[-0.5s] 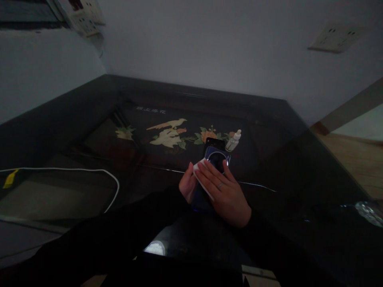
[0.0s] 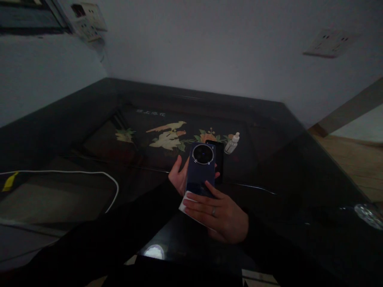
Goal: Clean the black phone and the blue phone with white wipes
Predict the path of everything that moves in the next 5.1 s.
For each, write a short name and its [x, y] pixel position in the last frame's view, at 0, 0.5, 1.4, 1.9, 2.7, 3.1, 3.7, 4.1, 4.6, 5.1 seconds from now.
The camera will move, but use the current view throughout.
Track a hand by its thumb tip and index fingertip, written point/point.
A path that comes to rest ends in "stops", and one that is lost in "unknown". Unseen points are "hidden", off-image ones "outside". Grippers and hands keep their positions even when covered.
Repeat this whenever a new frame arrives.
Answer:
blue phone: [200, 175] [207, 176] [204, 174] [194, 166] [199, 170] [197, 173] [197, 173] [197, 173] [201, 177] [210, 189]
white wipe: [188, 208] [195, 185] [192, 186] [218, 182] [234, 172] [234, 165] [197, 196] [197, 193] [223, 170] [230, 166]
left hand: [181, 157]/[202, 153] [189, 164]/[203, 161] [186, 160]/[203, 157] [181, 151]/[200, 149] [188, 156]/[207, 158] [197, 166]/[197, 154] unknown
right hand: [207, 225]/[183, 214] [208, 201]/[191, 184] [203, 201]/[188, 183] [233, 192]/[217, 178] [236, 177]/[227, 164] [235, 168]/[231, 157] [211, 210]/[192, 203] [209, 210]/[191, 202] [229, 180]/[218, 162] [237, 170]/[223, 159]

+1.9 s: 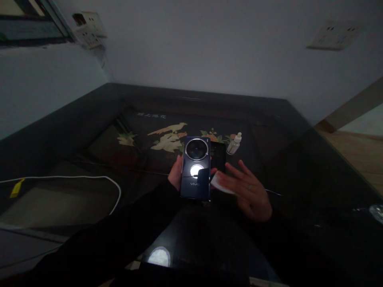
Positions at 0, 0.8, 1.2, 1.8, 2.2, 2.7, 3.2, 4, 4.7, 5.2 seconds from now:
blue phone: [196, 168] [201, 172] [199, 175] [199, 175] [199, 175] [203, 179] [213, 192] [214, 193] [214, 193] [205, 182]
white wipe: [221, 184] [237, 174] [237, 166] [199, 199] [200, 196] [225, 172] [232, 168] [258, 162] [232, 169] [226, 173]
left hand: [182, 154]/[201, 151] [189, 158]/[208, 160] [199, 168]/[199, 155] unknown
right hand: [237, 194]/[219, 181] [239, 178]/[230, 165] [238, 169]/[233, 158] [215, 214]/[194, 207] [212, 214]/[193, 205] [232, 182]/[220, 164] [240, 172]/[225, 161] [265, 161]/[252, 150] [242, 180]/[229, 167] [230, 182]/[222, 170]

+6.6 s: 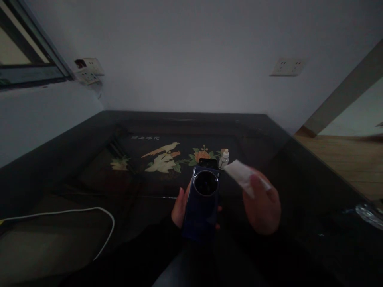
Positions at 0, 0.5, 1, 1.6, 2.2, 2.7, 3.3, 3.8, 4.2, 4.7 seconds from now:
blue phone: [202, 204] [206, 216] [199, 199] [196, 195] [195, 193] [196, 193] [197, 194] [194, 196] [194, 196] [203, 203]
white wipe: [243, 175] [210, 180] [202, 199] [194, 198] [192, 239] [191, 196] [204, 200] [207, 204] [203, 216] [244, 175]
left hand: [183, 186]/[199, 177] [190, 190]/[207, 187] [178, 183]/[197, 179] [178, 184]/[198, 180] [172, 177]/[196, 174] unknown
right hand: [254, 177]/[243, 168] [216, 190]/[204, 180] [213, 205]/[199, 201] [203, 210]/[190, 200] [207, 236]/[190, 237] [201, 210]/[188, 199] [211, 212]/[198, 203] [219, 209]/[204, 202] [213, 226]/[196, 221] [240, 177]/[241, 163]

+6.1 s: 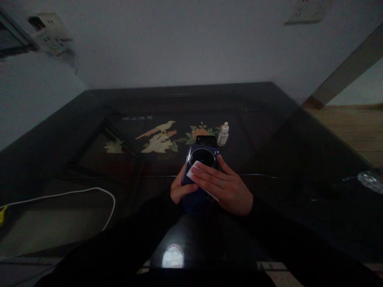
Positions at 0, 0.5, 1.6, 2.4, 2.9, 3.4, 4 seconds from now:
blue phone: [198, 179] [195, 175] [201, 186] [196, 178] hidden hidden [201, 181]
white wipe: [197, 175] [242, 151] [202, 167] [201, 173] [206, 165] [199, 167] [197, 170]
left hand: [199, 187]/[197, 162] [198, 183]/[191, 153] [207, 193]/[202, 164] [180, 164]/[192, 156] unknown
right hand: [207, 186]/[190, 178] [234, 151]/[243, 131] [209, 177]/[194, 168] [208, 182]/[192, 172] [212, 176]/[199, 164] stops

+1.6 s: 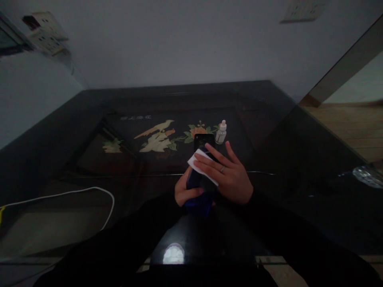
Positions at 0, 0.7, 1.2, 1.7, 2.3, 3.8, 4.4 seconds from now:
blue phone: [200, 183] [194, 176] hidden hidden [199, 179] [199, 187] [187, 169]
white wipe: [200, 164] [199, 170] [204, 162] [198, 164] [196, 168] [208, 157] [243, 142]
left hand: [205, 190]/[200, 162] [178, 162]/[190, 155] unknown
right hand: [207, 174]/[192, 165] [206, 179]/[190, 170] [210, 173]/[197, 162] [208, 170]/[194, 159] [208, 172]/[194, 162] [215, 170]/[203, 156] [245, 143]/[235, 137]

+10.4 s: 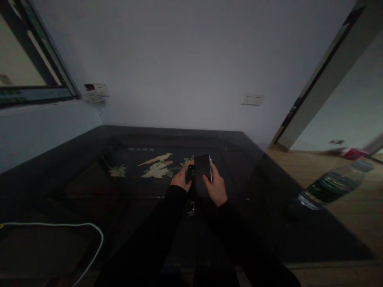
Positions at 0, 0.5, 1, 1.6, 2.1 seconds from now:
blue phone: [203, 175] [197, 178] [196, 178] [194, 178] [189, 173]
left hand: [190, 181]/[186, 168] [185, 176]/[183, 168] [191, 178]/[185, 166] [195, 178]/[183, 168] [188, 173]/[185, 165]
right hand: [204, 176]/[209, 161] [199, 177]/[206, 162] [198, 178]/[205, 161] [198, 176]/[202, 162] [197, 189]/[194, 180]

